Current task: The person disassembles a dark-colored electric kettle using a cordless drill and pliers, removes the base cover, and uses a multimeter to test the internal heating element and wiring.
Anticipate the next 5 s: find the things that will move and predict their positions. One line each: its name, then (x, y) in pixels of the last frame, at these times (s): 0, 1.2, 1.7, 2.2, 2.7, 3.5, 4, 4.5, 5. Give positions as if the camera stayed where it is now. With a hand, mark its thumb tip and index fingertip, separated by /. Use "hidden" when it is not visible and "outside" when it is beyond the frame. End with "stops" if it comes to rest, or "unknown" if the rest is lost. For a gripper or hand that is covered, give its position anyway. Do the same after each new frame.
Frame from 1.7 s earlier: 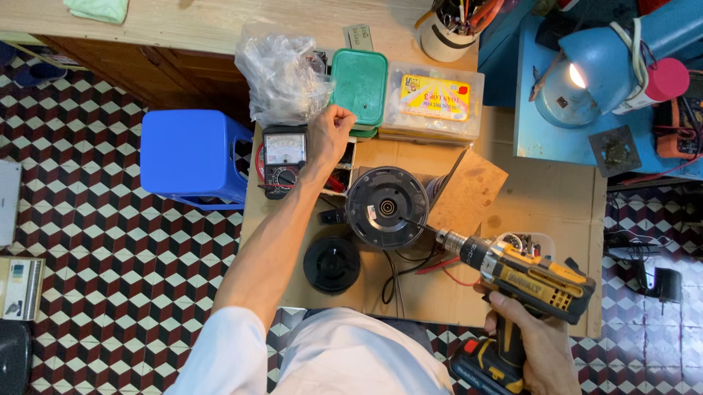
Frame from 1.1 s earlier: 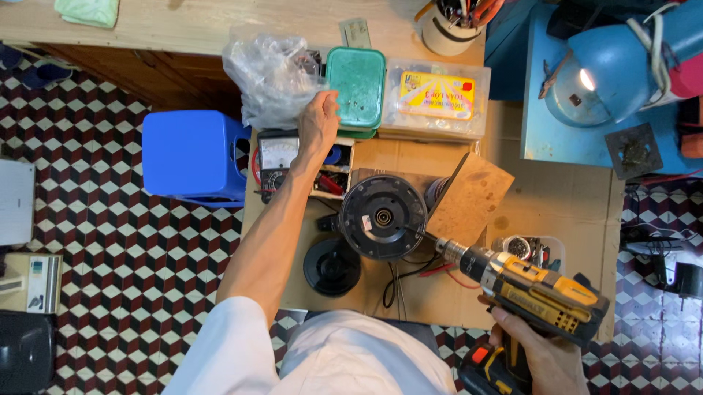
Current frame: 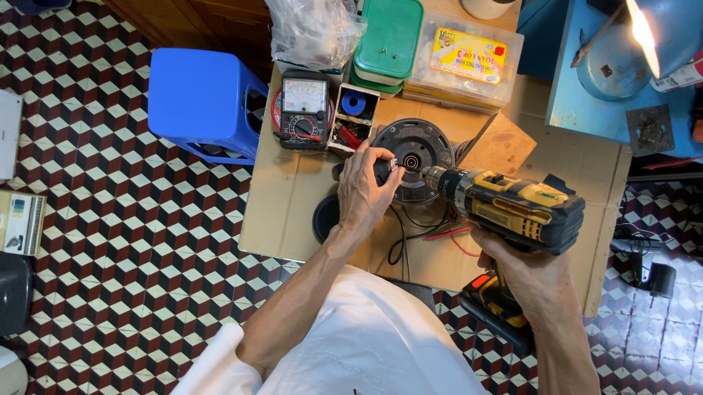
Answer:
yellow and black cordless drill: (507, 214) (464, 149) (467, 157) (474, 171) (572, 329) (576, 282) (572, 275) stops
dark purple electric kettle: (410, 162) (402, 166) (404, 164) (398, 160) (401, 161) (412, 174) (425, 189) (425, 189) (393, 176)
left hand: (400, 171)/(387, 155) (397, 172)/(388, 158) (398, 170)/(387, 156) (394, 166)/(387, 155) (384, 159)/(375, 150) (372, 149)/(360, 146) (369, 117)/(359, 113) (377, 68)/(369, 58) (344, 198)/(334, 176)
right hand: (475, 233)/(487, 216) (448, 195)/(460, 174) (436, 196)/(450, 169) (450, 210)/(459, 178) (544, 321)/(554, 308) (568, 276)/(553, 273) (565, 282)/(574, 283) (542, 271)/(562, 259) (360, 209)/(385, 135)

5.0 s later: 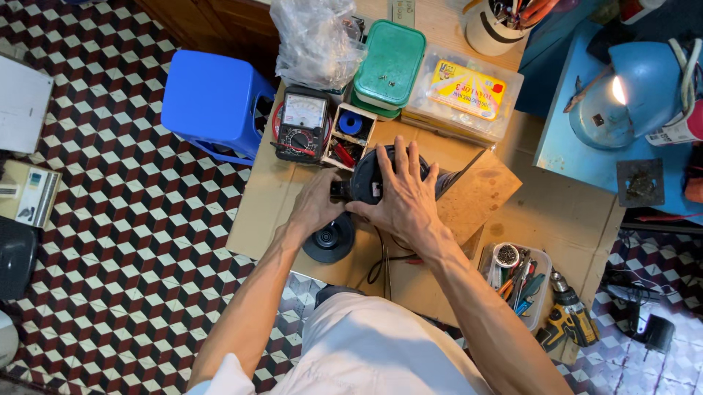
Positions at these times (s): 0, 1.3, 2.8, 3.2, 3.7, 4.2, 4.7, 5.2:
yellow and black cordless drill: (570, 316) (570, 316) (570, 316) (570, 315) (645, 365) (478, 258) (468, 234) (468, 232)
dark purple electric kettle: (384, 184) (390, 209) (379, 210) (371, 198) (358, 196) (351, 186) stops
left hand: (343, 202)/(336, 180) (372, 204)/(378, 192) (383, 197)/(355, 184) (361, 200)/(354, 180) (372, 204)/(377, 176) (382, 205)/(381, 178) stops
right hand: (350, 212)/(382, 145) (421, 235)/(449, 177) (542, 326)/(553, 335) (543, 312)/(551, 309) (626, 372)/(624, 352) (447, 256)/(457, 253) (441, 241)/(453, 238) (437, 242)/(448, 239)

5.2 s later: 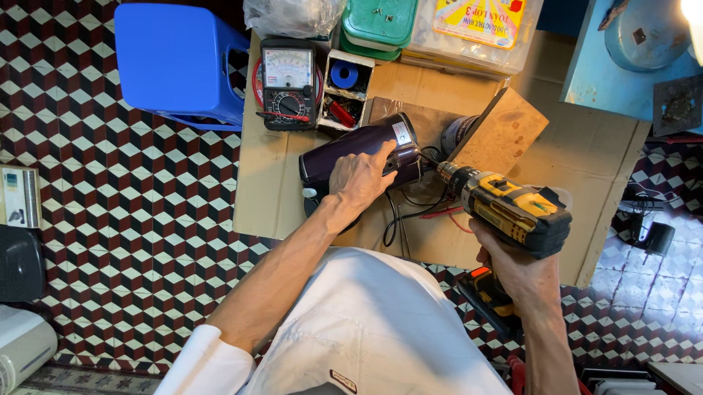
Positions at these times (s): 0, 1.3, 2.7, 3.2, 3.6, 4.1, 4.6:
yellow and black cordless drill: (510, 214) (506, 181) (548, 245) (525, 317) (629, 339) (610, 237) (581, 223)
dark purple electric kettle: (358, 159) (358, 163) (359, 164) (364, 165) (370, 168) (393, 164) (397, 175)
left hand: (394, 175)/(390, 143) (414, 164)/(414, 146) (415, 165)/(413, 149) (422, 156)/(406, 146) (418, 157)/(403, 145) (425, 150)/(414, 145) (428, 158)/(420, 157)
right hand: (471, 224)/(482, 217) (472, 209)/(481, 195) (506, 256)/(515, 240) (504, 313)/(512, 303) (630, 328)/(623, 316) (624, 236)/(606, 228) (563, 220)/(558, 213)

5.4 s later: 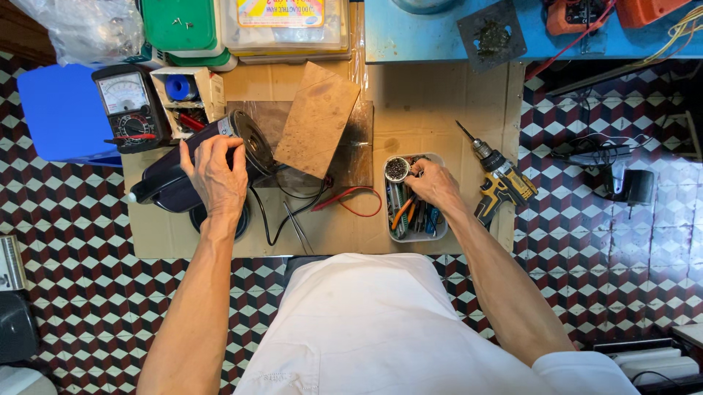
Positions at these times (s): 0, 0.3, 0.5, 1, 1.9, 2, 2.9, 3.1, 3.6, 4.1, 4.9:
dark purple electric kettle: (201, 167) (200, 166) (189, 166) (186, 167) (178, 178) (175, 177) (171, 179) (173, 179) (171, 178) (172, 176) (159, 168)
red and black needle-nose pliers: hidden hidden hidden hidden hidden hidden hidden (407, 190) (410, 197) (430, 234) (327, 219)
small white cup of screws: (397, 169) (396, 173) (396, 170) (426, 36) stops
thin looped piece of wire: hidden hidden hidden hidden hidden hidden hidden hidden (409, 165) (388, 140) (388, 140)
left hand: (244, 148)/(238, 143) (243, 150)/(237, 144) (238, 150)/(233, 142) (235, 148)/(230, 142) (234, 151)/(229, 148) (232, 150)/(227, 147) (227, 149)/(223, 148) (229, 150)/(222, 149) (227, 151)/(221, 149) (226, 150)/(220, 147) (212, 158)/(206, 141)
right hand: (409, 183)/(415, 174) (392, 187)/(411, 165) (388, 180)/(409, 162) (412, 69)/(437, 60) (402, 179)/(401, 161) (402, 176)/(403, 163) (409, 177)/(411, 174) (406, 177)/(407, 173) (422, 197)/(421, 190) (464, 228)/(461, 217) (321, 246)/(329, 212)

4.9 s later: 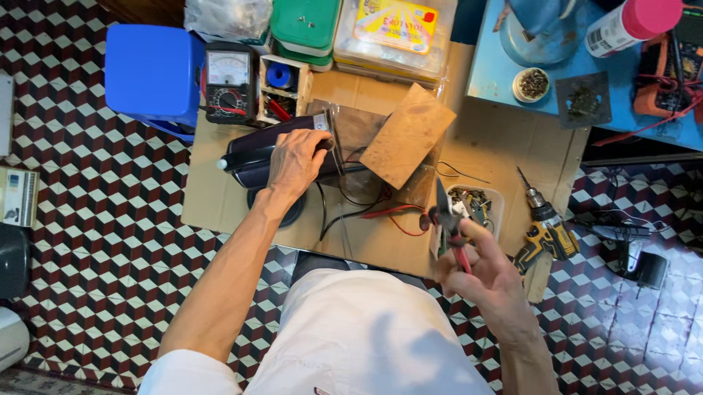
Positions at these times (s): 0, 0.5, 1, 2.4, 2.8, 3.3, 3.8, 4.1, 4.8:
dark purple electric kettle: (280, 151) (288, 150) (305, 138) (410, 80) (410, 80) (409, 78) stops
red and black needle-nose pliers: (450, 228) (398, 214) (374, 186) (426, 132) (427, 132) (425, 131) (426, 131) (421, 127) (422, 123)
left hand: (326, 152)/(327, 136) (322, 159)/(327, 133) (335, 150)/(334, 113) (433, 97)/(440, 40) (434, 99)/(439, 42) (447, 98)/(434, 44) (445, 88)/(437, 47) (440, 85)/(433, 41) (438, 82)/(427, 40)
right hand: (445, 252)/(448, 223) (391, 217)/(376, 224) (366, 196)/(354, 190) (427, 138)/(399, 136) (426, 137)/(402, 134) (424, 133)/(398, 135) (422, 131)/(399, 131) (417, 133)/(389, 130) (418, 126)/(397, 135)

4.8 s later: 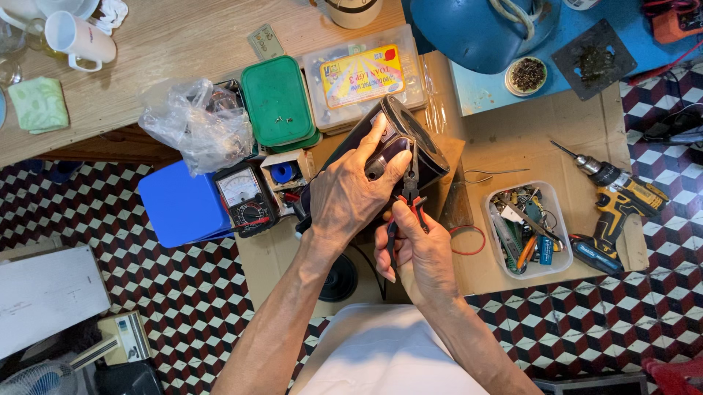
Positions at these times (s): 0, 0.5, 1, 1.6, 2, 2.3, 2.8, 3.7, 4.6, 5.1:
dark purple electric kettle: (373, 161) (372, 161) (369, 161) (371, 163) (372, 163) (372, 163) (372, 164) (374, 168) (382, 181) (370, 168)
red and black needle-nose pliers: (410, 197) (420, 198) (433, 195) (404, 201) (406, 199) (407, 198) (415, 200) (413, 209) (420, 210) (448, 218)
left hand: (407, 160)/(380, 115) (407, 160)/(378, 116) (406, 163)/(377, 117) (400, 161)/(374, 119) (403, 162)/(377, 121) (404, 161)/(378, 119) (406, 165)/(378, 119) (414, 172)/(388, 127) (407, 177)/(380, 134) (423, 162)/(413, 128)
right hand: (407, 205)/(390, 217) (419, 209)/(407, 222) (431, 202)/(421, 220) (399, 208)/(376, 209) (400, 205)/(380, 212) (395, 204)/(385, 217) (404, 212)/(401, 228) (405, 210)/(383, 217) (414, 219)/(399, 233) (444, 226)/(413, 233)

